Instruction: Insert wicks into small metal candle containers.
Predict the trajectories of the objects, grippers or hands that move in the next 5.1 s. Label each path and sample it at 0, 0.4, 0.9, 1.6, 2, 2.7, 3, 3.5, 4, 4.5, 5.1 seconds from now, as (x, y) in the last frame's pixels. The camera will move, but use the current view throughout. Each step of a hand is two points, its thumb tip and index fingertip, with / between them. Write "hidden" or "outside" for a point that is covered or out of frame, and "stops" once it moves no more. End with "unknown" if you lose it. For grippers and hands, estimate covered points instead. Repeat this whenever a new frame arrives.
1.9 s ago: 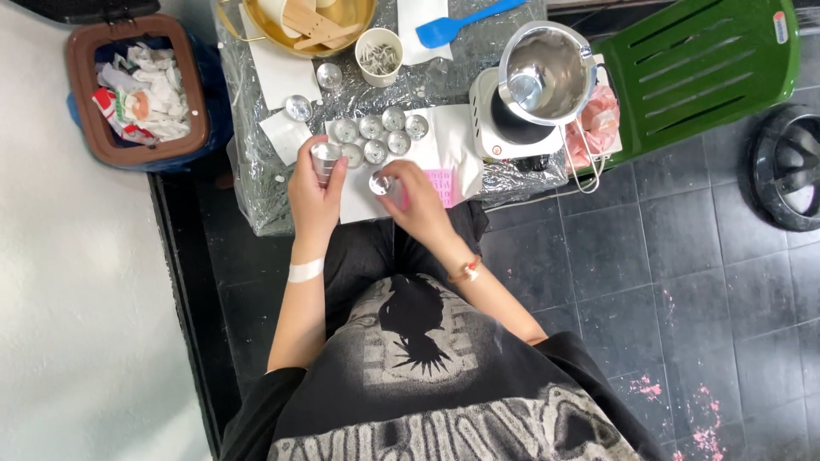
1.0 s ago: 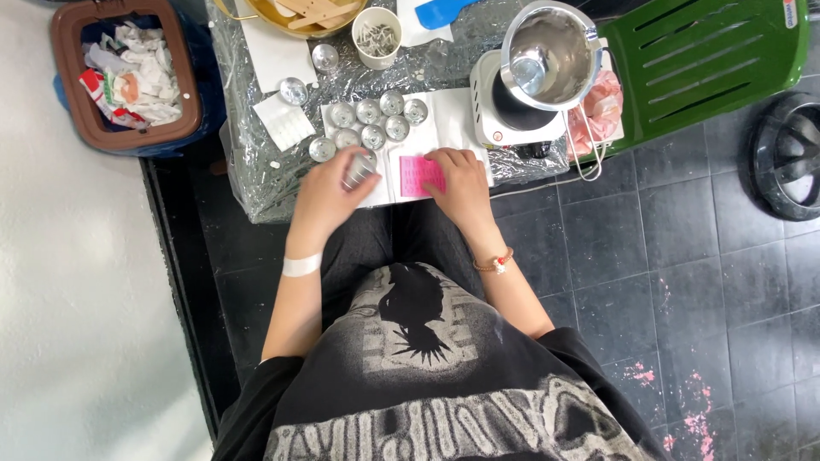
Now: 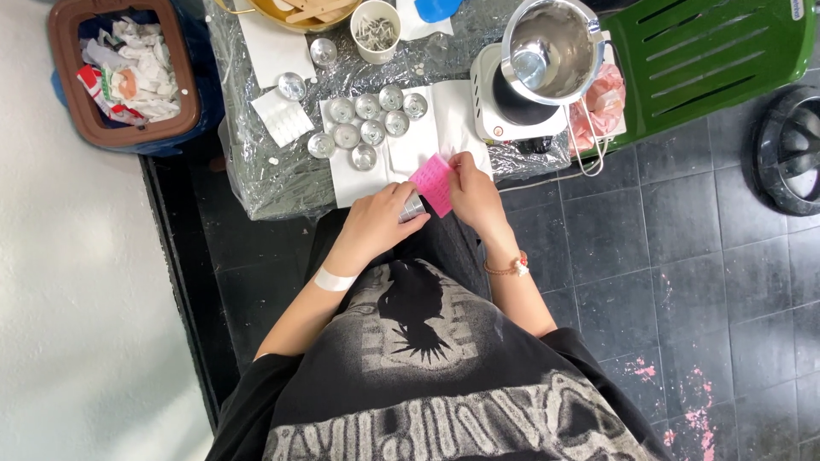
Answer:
stack of small metal candle cups: (410, 206) (415, 196) (406, 178) (384, 192) (374, 194) (343, 193) (353, 181) (357, 168) (340, 172) (370, 171) (341, 167)
pink silicone mold: (433, 183) (440, 181) (436, 181) (416, 175) stops
left hand: (426, 218)/(412, 189) (428, 210)/(414, 182) (426, 190)/(405, 158) (400, 205)/(382, 178) (395, 207)/(373, 180) (372, 198)/(346, 176) (382, 192)/(351, 165) (382, 180)/(361, 155) (370, 176)/(348, 155) (390, 184)/(374, 140) (369, 170)/(348, 136)
right hand: (452, 172)/(456, 164) (449, 171)/(460, 164) (437, 165)/(443, 160) (398, 198)/(399, 195) (389, 196)/(395, 196) (395, 171)/(402, 139) (394, 169)/(407, 149) (413, 156)/(413, 152) (426, 148)/(430, 145) (395, 175)/(398, 163) (427, 140)/(431, 140)

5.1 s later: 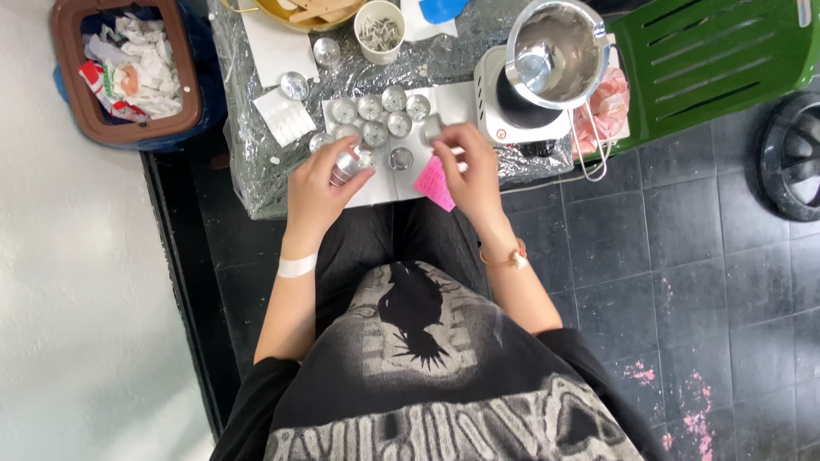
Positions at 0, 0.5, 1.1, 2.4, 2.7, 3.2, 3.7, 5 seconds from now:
stack of small metal candle cups: (347, 165) (359, 164) (351, 153) (314, 157) (319, 158) (374, 169) (376, 168) (350, 153)
small metal candle cup: (433, 128) (423, 55) (416, 64) stops
left hand: (375, 169)/(355, 135) (387, 169)/(367, 139) (370, 161)/(341, 106) (337, 156)/(316, 125) (348, 159)/(304, 114) (388, 184)/(373, 144) (390, 185)/(377, 144) (375, 159)/(355, 126)
right hand: (435, 140)/(439, 139) (420, 62)/(421, 57) (357, 153)/(360, 139) (352, 72)/(351, 71) (353, 99)/(353, 91) (387, 179)/(390, 173) (393, 174)/(398, 169) (446, 96)/(446, 96)

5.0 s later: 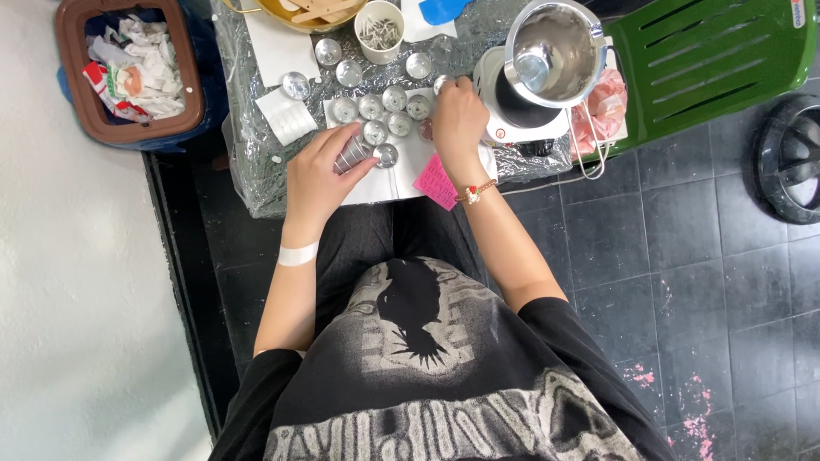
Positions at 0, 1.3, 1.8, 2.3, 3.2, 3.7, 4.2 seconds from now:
stack of small metal candle cups: (352, 152) (327, 161) (337, 165) (374, 181) (355, 166) (375, 167) (264, 169)
small metal candle cup: hidden (467, 143) (465, 137) (456, 130) stops
small metal candle cup: hidden hidden hidden (411, 164) (398, 151) (390, 153) (390, 153)
left hand: (377, 159)/(357, 125) (352, 170)/(331, 135) (366, 176)/(342, 140) (389, 194)/(381, 152) (379, 176)/(352, 138) (387, 182)/(376, 151) (289, 166)/(266, 148)
right hand: (447, 95)/(447, 96) (455, 156)/(462, 153) (445, 162)/(452, 153) (415, 180)/(416, 178) (393, 170)/(399, 160) (393, 171)/(394, 169) (441, 161)/(444, 155)

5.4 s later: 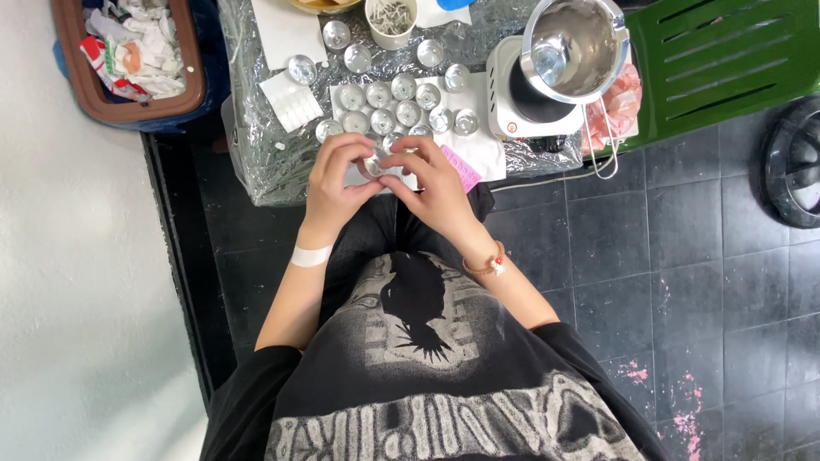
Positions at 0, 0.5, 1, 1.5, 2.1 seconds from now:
stack of small metal candle cups: (374, 163) (381, 160) (368, 143) (334, 151) (325, 157)
left hand: (389, 174)/(367, 152) (384, 181)/(378, 150) (376, 164)/(352, 123) (304, 148)/(300, 129) (298, 155)/(306, 137)
right hand: (384, 181)/(386, 162) (391, 178)/(395, 170) (391, 154)/(391, 130) (349, 176)/(341, 161) (338, 177)/(334, 165)

